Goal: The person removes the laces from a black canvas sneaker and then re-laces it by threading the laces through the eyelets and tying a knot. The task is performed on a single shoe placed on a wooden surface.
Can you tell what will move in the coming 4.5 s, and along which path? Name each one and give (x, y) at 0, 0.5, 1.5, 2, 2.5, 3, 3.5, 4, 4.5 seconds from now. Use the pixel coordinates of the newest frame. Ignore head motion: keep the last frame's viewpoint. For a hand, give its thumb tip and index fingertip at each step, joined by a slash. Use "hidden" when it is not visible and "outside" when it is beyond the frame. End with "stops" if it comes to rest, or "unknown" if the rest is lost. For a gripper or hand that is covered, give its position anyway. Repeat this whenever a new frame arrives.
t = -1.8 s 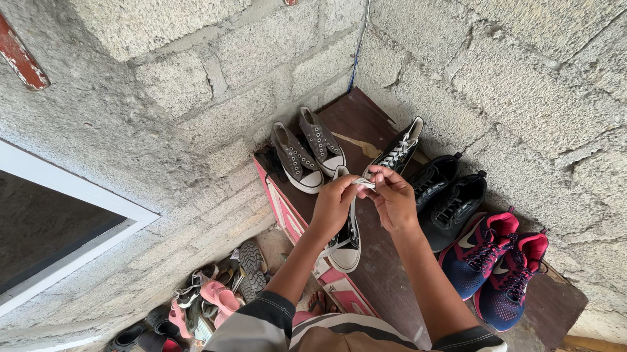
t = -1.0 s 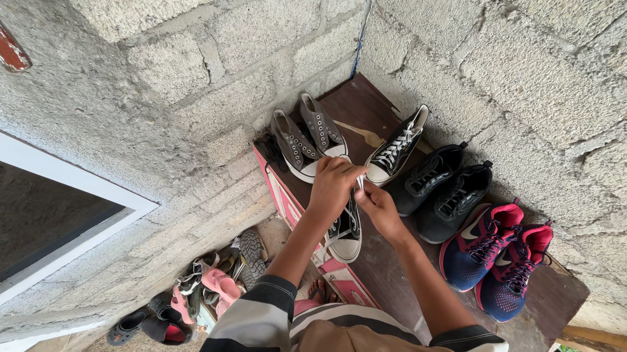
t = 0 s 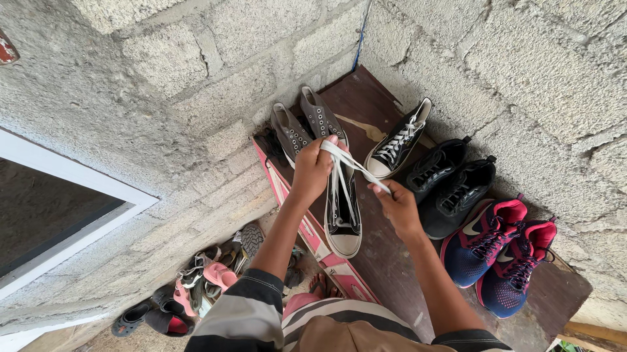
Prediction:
white shoelace: (341, 159) (354, 174) (356, 191) (356, 196) (355, 199) (358, 195) (390, 208) (386, 204) (387, 196)
black canvas sneaker with white toe cap: (343, 209) (343, 209) (351, 203) (351, 193) stops
left hand: (333, 142)/(341, 153) (352, 164)/(356, 165) (349, 230)/(335, 211) (343, 223)/(337, 219) (340, 223)/(337, 221) (343, 212)/(338, 213) (361, 216)/(358, 196) (367, 220)/(365, 210) (383, 222)/(381, 215)
right hand: (376, 187)/(370, 188) (348, 196)/(344, 203) (381, 205)/(395, 179) (366, 221)/(365, 217) (369, 214)/(375, 212) (386, 205)/(384, 204) (411, 194)/(405, 194) (423, 187)/(417, 182) (383, 202)/(379, 198)

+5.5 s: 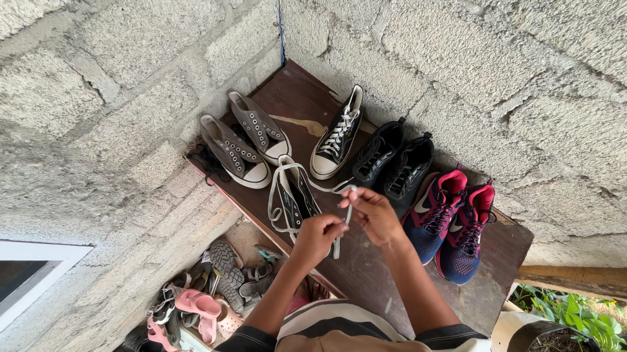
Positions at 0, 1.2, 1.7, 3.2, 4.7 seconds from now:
white shoelace: (346, 207) (292, 193) (289, 195) (292, 216) (284, 213)
left hand: (345, 227)/(344, 226) (301, 221)/(297, 218) (296, 220)/(296, 218) (292, 220)/(288, 218) (254, 204)/(251, 203)
right hand: (353, 193)/(345, 194) (315, 218)/(315, 214) (304, 220)/(304, 216) (328, 210)/(313, 205) (325, 211)/(313, 207)

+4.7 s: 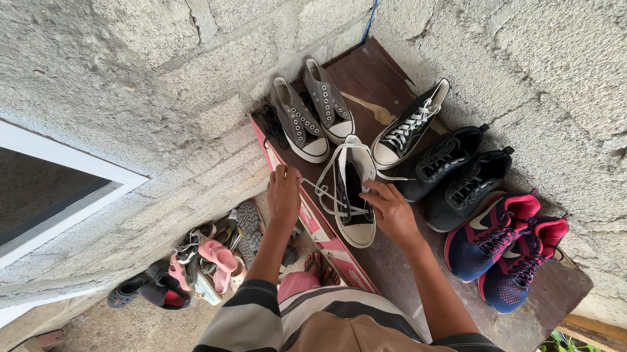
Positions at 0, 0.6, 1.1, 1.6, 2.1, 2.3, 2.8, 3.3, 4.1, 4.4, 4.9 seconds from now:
white shoelace: (326, 194) (322, 190) (336, 186) (339, 190) (340, 170) (345, 190) (338, 199) (346, 192) (343, 193) (343, 194) (363, 203)
black canvas sneaker with white toe cap: (355, 194) (351, 181) (351, 187) (354, 195) (354, 195) (354, 195) (354, 195) (354, 195) (355, 187) stops
left hand: (299, 178)/(297, 176) (299, 188)/(301, 174) (315, 189)/(322, 197) (331, 184)/(343, 193) (333, 180)/(341, 185) (344, 219)/(338, 223) (287, 224)/(281, 223) (358, 205)/(359, 199) stops
right hand: (372, 202)/(362, 196) (337, 223)/(336, 214) (338, 216)/(342, 202) (348, 208)/(348, 195) (350, 205)/(328, 205) (369, 183)/(355, 189) (416, 174)/(410, 173) (378, 194)/(374, 190) (368, 204)/(370, 200) (369, 204)/(370, 200) (394, 189)/(391, 189)

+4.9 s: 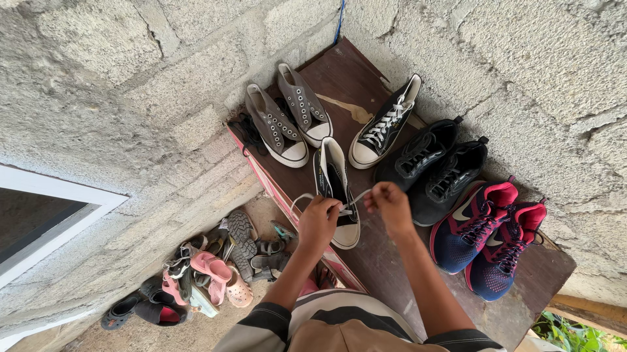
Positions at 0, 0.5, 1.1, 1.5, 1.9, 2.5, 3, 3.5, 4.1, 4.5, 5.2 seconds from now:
left hand: (339, 205)/(339, 205) (319, 204)/(317, 198) (320, 207)/(317, 201) (318, 205)/(316, 202) (317, 204)/(317, 212) (321, 202)/(321, 208) (332, 212)/(328, 211) (329, 211)/(324, 212) (332, 210)/(330, 210) (332, 212)/(333, 208) (336, 208)/(339, 205)
right hand: (377, 189)/(373, 189) (356, 205)/(357, 196) (367, 192)/(370, 190) (401, 173)/(407, 175) (353, 196)/(354, 202) (359, 191)/(359, 196) (356, 194)/(354, 194) (356, 194)/(355, 193) (355, 198)/(359, 191) (354, 201)/(354, 192) (358, 200)/(355, 196)

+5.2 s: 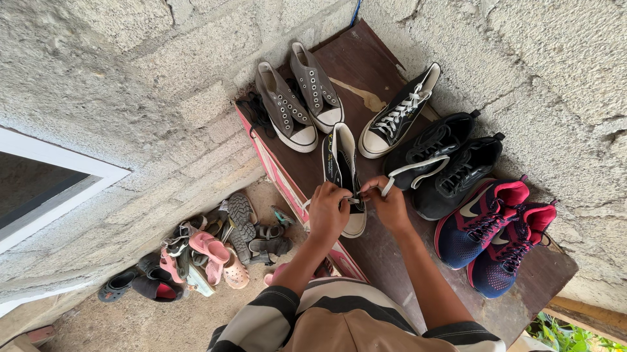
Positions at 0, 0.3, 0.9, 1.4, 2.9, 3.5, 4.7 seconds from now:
white shoelace: (358, 198) (360, 193) (352, 197) (350, 200) (383, 181) (393, 194) (391, 191)
left hand: (344, 199)/(348, 196) (345, 203)/(349, 197) (328, 199)/(328, 201) (327, 191)/(327, 196) (376, 197)/(375, 200) (366, 214)/(367, 212) (394, 202)/(392, 189)
right hand: (367, 192)/(364, 188) (370, 185)/(367, 182) (367, 191)/(375, 185) (360, 188)/(360, 189) (400, 177)/(391, 177) (434, 173)/(425, 171) (403, 187)/(392, 185)

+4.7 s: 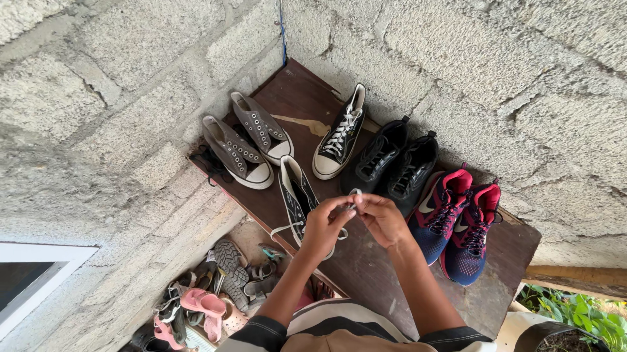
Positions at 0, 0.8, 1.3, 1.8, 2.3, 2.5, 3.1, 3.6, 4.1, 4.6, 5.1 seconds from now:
white shoelace: (351, 203) (336, 227) (313, 225) (310, 225) (295, 216) (291, 217) (302, 216) (312, 218) stops
black canvas sneaker with white toe cap: (300, 199) (306, 202) (308, 202) (308, 202) stops
left hand: (353, 213)/(351, 201) (311, 215)/(299, 217) (304, 213)/(300, 211) (299, 213)/(301, 210) (255, 207)/(258, 208) (222, 218)/(218, 216) (279, 207)/(279, 207) (291, 216)/(289, 208) (249, 202)/(246, 205) (294, 216)/(291, 210) (281, 211)/(281, 212)
right hand: (361, 197)/(352, 198) (342, 208)/(335, 210) (316, 217)/(318, 214) (309, 215)/(310, 212) (313, 216)/(316, 214) (319, 215)/(320, 213) (322, 210)/(324, 208) (329, 203)/(328, 198) (331, 205)/(326, 200) (325, 218)/(321, 209) (325, 226)/(321, 210)

